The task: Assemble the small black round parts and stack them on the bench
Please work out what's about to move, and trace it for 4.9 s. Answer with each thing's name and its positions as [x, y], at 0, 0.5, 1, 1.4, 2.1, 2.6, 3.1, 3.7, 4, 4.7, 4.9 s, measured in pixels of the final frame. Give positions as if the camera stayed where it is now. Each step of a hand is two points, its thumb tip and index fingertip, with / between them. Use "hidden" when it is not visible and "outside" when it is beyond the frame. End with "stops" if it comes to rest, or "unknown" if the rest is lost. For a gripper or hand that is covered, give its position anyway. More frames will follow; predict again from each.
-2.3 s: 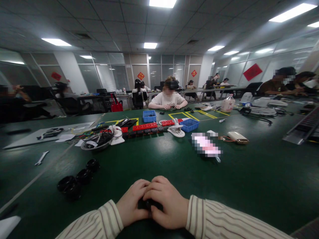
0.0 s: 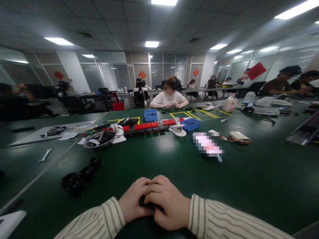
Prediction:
right hand: [156, 213]/[146, 209] [149, 210]/[147, 194] [154, 208]/[144, 201] [153, 217]/[145, 214] [156, 214]/[148, 214] [149, 205]/[147, 189] [155, 212]/[148, 213] [148, 203]/[150, 187] [154, 206]/[146, 201] [148, 197]/[151, 184] [149, 198]/[151, 190]

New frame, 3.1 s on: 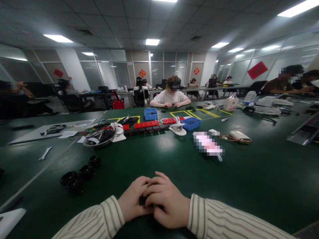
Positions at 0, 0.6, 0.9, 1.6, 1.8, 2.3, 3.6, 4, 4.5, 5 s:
black ring nut: [156, 193] [156, 193] [155, 199] [156, 190] [156, 191] hidden [158, 186] [154, 191] stops
left hand: [153, 208]/[158, 193] [154, 209]/[157, 191] [152, 208]/[157, 192] [153, 209]/[157, 191] [152, 210]/[157, 189] [154, 208]/[158, 191] [150, 198]/[152, 182] [150, 200]/[155, 184] [150, 202]/[156, 185] [152, 203]/[156, 186]
right hand: [155, 211]/[148, 212] [148, 202]/[150, 186] [154, 205]/[146, 200] [148, 196]/[151, 183] [148, 197]/[151, 189] [146, 223]/[140, 208] [149, 195]/[151, 177] [146, 201]/[148, 185] [153, 211]/[143, 205] [150, 197]/[150, 187]

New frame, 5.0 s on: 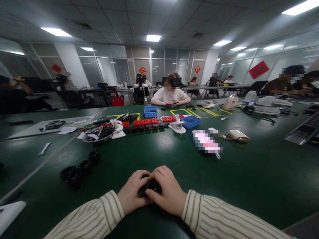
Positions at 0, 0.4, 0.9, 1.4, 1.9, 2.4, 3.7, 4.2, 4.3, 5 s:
right hand: [149, 191]/[149, 182] [153, 203]/[143, 201] [147, 195]/[149, 181] [155, 202]/[144, 200] [148, 194]/[149, 182] [155, 205]/[145, 203] [148, 198]/[147, 179] [153, 198]/[144, 189] [156, 200]/[143, 196] [149, 196]/[147, 185]

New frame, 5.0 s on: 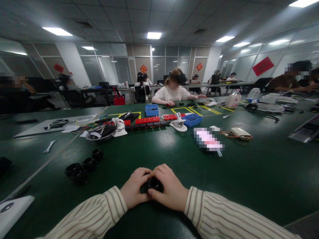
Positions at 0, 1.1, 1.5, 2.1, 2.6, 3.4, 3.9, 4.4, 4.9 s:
black ring nut: [156, 184] [155, 188] [156, 183] [155, 187] [156, 183] [156, 181] [165, 161] [169, 176] [169, 175]
black threaded cylindrical body: [147, 187] [145, 188] [146, 186] [146, 188] [146, 186] [149, 186] [153, 185] [152, 180] [152, 179]
left hand: [152, 195]/[156, 178] [150, 195]/[156, 180] [155, 195]/[156, 179] [150, 194]/[156, 180] [154, 196]/[156, 180] [154, 196]/[156, 178] [154, 196]/[155, 180] [152, 189]/[153, 176] [155, 194]/[152, 168]
right hand: [151, 192]/[149, 181] [156, 195]/[145, 187] [151, 192]/[148, 177] [155, 192]/[146, 186] [150, 190]/[150, 175] [152, 185]/[146, 170] [162, 167]/[158, 157] [167, 186]/[164, 173] [158, 177]/[156, 162]

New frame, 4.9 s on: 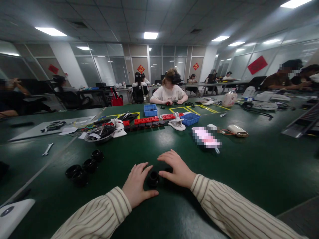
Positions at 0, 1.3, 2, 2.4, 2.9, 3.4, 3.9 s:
black ring nut: [169, 172] [169, 172] [169, 172] [169, 172] [171, 170] [194, 158] [245, 154]
black threaded cylindrical body: [153, 178] [203, 157] [219, 164] [217, 166] stops
right hand: [159, 175]/[157, 161] [197, 157]/[196, 151] [215, 162]/[216, 151] [178, 182]/[178, 166] [170, 175]/[165, 165] [190, 160]/[190, 153] [239, 153]/[254, 148]

